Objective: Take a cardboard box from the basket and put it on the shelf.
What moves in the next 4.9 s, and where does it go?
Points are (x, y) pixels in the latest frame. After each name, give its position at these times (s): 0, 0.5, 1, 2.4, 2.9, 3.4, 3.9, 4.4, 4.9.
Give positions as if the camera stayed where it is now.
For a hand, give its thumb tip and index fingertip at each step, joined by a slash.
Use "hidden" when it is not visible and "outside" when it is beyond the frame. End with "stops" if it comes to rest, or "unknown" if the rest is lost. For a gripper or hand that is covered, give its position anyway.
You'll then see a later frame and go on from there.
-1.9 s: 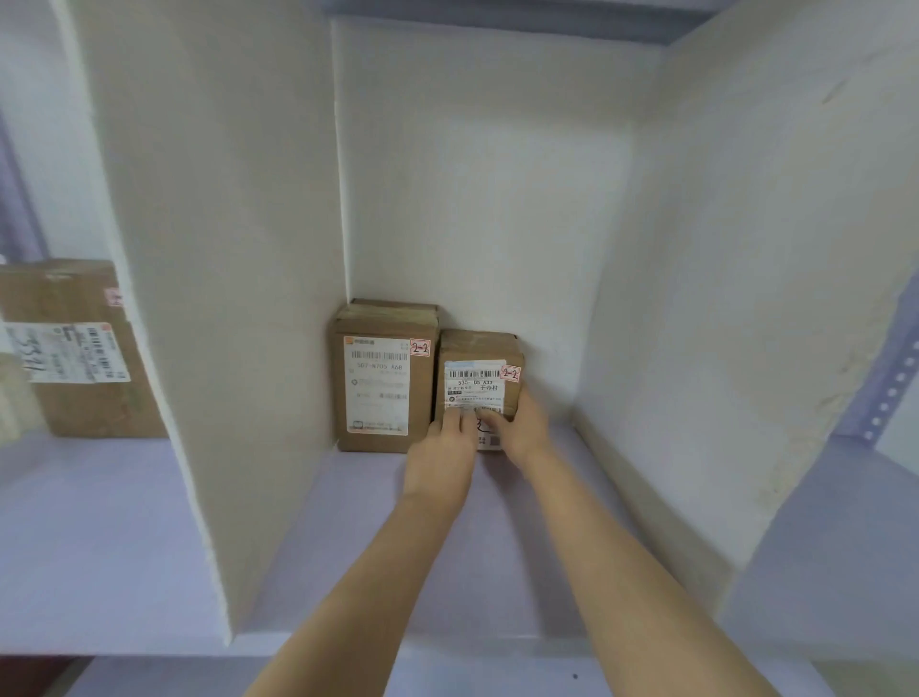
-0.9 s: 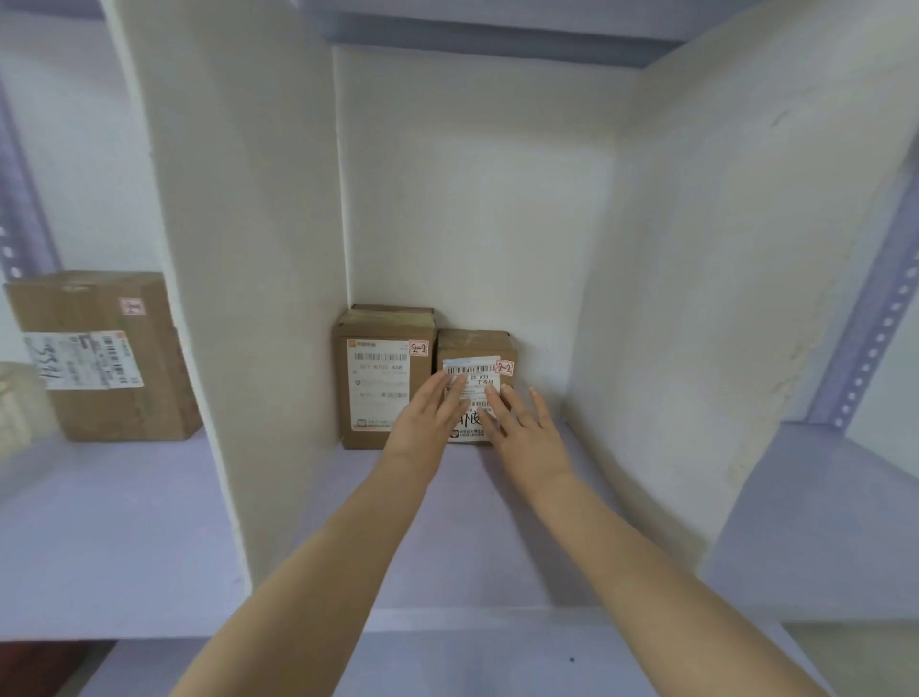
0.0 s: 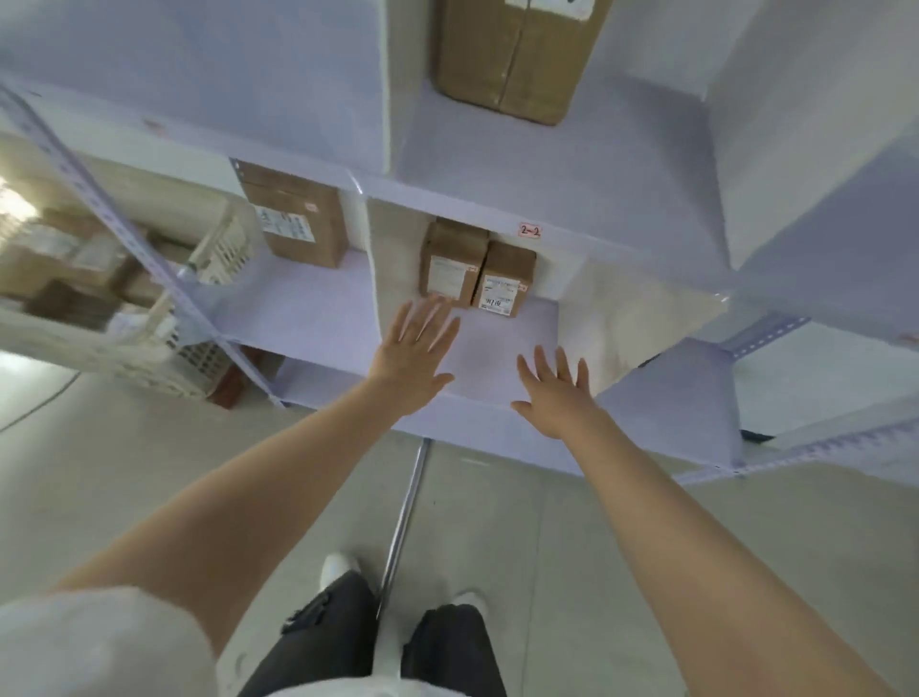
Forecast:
small cardboard box with black scribble on label: hidden hidden hidden (111, 311) (142, 337) (96, 231) outside outside outside
left hand: (452, 365)/(454, 308) (147, 421)/(109, 359) outside (87, 306)/(82, 310) (109, 326)/(95, 333) (76, 220)/(93, 244) outside outside outside
right hand: (516, 394)/(523, 354) (264, 408)/(275, 358) outside (122, 303)/(150, 268) (130, 342)/(169, 325) (69, 223)/(111, 240) outside outside outside

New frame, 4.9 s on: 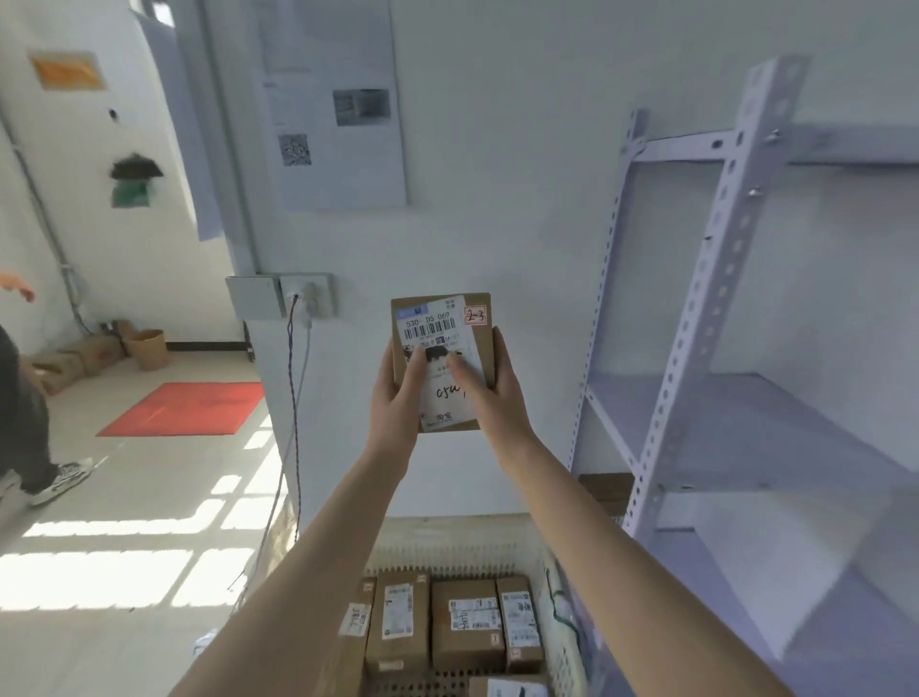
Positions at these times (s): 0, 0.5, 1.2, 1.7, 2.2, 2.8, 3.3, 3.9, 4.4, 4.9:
small cardboard box with black scribble on label: (444, 362) (595, 382) outside outside outside outside outside outside outside outside
left hand: (422, 352)/(424, 333) (576, 370)/(578, 349) outside outside outside outside outside outside outside outside
right hand: (447, 357)/(462, 329) (604, 377)/(617, 346) outside outside outside outside outside outside outside outside

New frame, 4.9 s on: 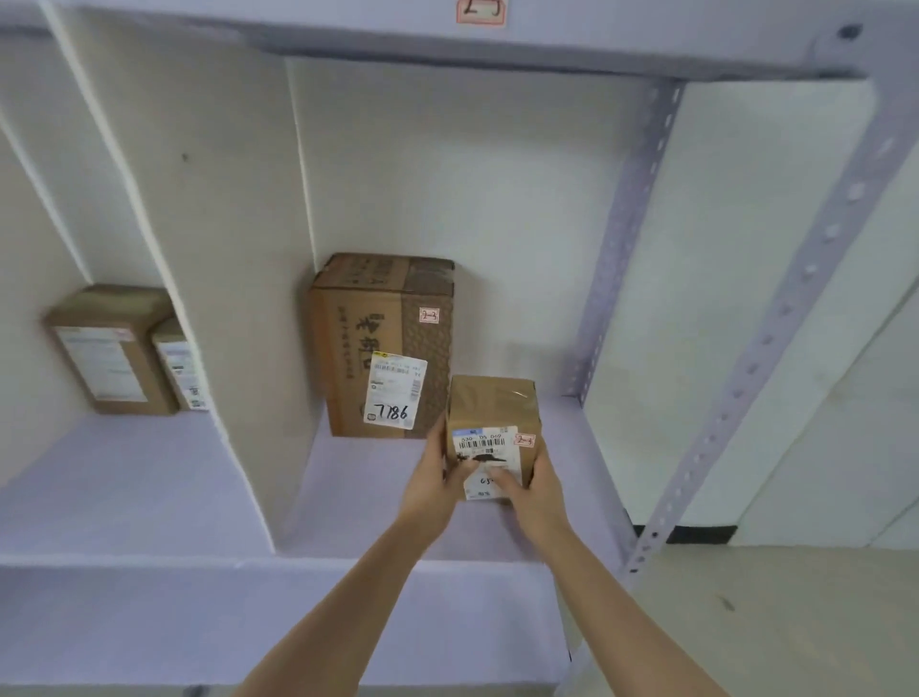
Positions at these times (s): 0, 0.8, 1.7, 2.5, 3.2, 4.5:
small cardboard box with black scribble on label: (492, 437) (497, 404) (493, 373) (493, 370) (492, 357) (405, 203)
left hand: (470, 465)/(455, 422) (482, 424)/(457, 395) (480, 390)/(450, 371) (480, 389)/(453, 370) (473, 413)/(455, 385) outside
right hand: (492, 474)/(511, 436) (498, 427)/(520, 410) (494, 393)/(511, 382) (491, 388)/(515, 375) (499, 388)/(555, 371) outside

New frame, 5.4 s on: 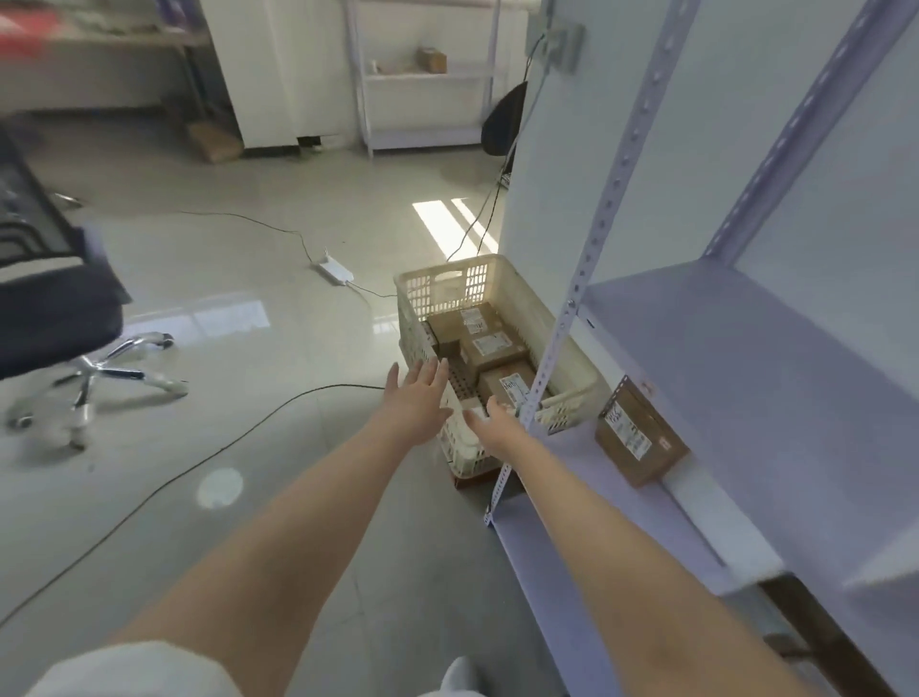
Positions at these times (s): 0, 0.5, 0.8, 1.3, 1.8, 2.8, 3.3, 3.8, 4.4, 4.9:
taller cardboard box with printed tape and scribbled label: hidden (473, 420) (473, 420) (473, 420) (472, 419) (459, 451) (462, 429) (481, 404) (589, 257) (598, 164)
left hand: (450, 403)/(443, 354) (408, 306)/(408, 273) (447, 297)/(455, 272) (480, 324)/(493, 315) (487, 374)/(505, 379) (471, 423)/(487, 427) (472, 402)/(479, 403) (490, 377)/(486, 374) (578, 221)/(578, 232) (574, 133)/(595, 138)
right hand: (461, 410)/(493, 398) (434, 305)/(464, 307) (478, 313)/(504, 326) (504, 351)/(512, 371) (486, 393)/(485, 417) (471, 420)/(464, 443) (485, 400)/(470, 432) (489, 370)/(488, 396) (582, 225)/(597, 243) (583, 135)/(621, 149)

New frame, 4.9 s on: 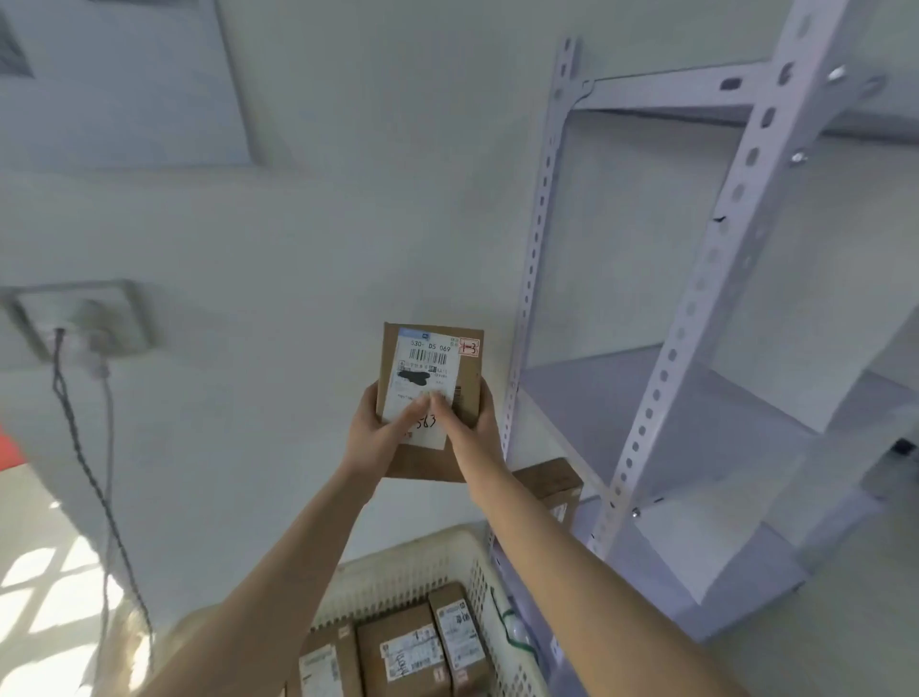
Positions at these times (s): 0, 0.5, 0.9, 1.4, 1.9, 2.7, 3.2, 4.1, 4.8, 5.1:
taller cardboard box with printed tape and scribbled label: (429, 401) (505, 376) (537, 388) (790, 523) outside outside outside outside outside outside
left hand: (432, 401)/(407, 384) (486, 372)/(459, 351) (504, 373)/(472, 339) (754, 503)/(690, 447) outside outside outside outside outside outside
right hand: (426, 394)/(454, 371) (494, 362)/(501, 318) (516, 364)/(521, 301) (762, 489)/(751, 412) outside outside outside outside outside outside

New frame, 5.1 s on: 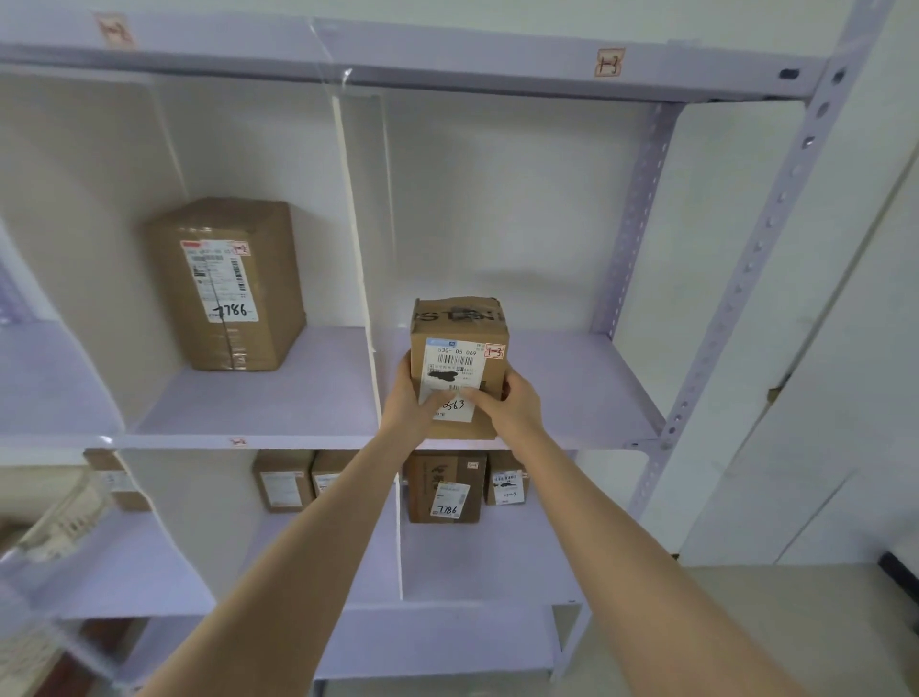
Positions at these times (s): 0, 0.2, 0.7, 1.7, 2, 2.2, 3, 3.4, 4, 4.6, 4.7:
taller cardboard box with printed tape and scribbled label: (458, 368) (459, 359) (452, 332) (446, 293) (445, 291) (445, 292) (447, 296) (447, 296) (447, 296) hidden hidden
left hand: (452, 392)/(424, 356) (452, 383)/(420, 352) (443, 351)/(416, 331) (439, 313)/(416, 299) (437, 311)/(421, 302) (439, 314)/(422, 303) (434, 322)/(415, 306) (466, 401)/(431, 361) (111, 641)/outside outside outside
right hand: (463, 389)/(478, 362) (462, 381)/(476, 355) (458, 350)/(473, 327) (452, 312)/(460, 296) (451, 307)/(461, 292) (450, 312)/(468, 293) (476, 316)/(501, 305) (482, 385)/(499, 348) (218, 557)/(237, 468) outside outside

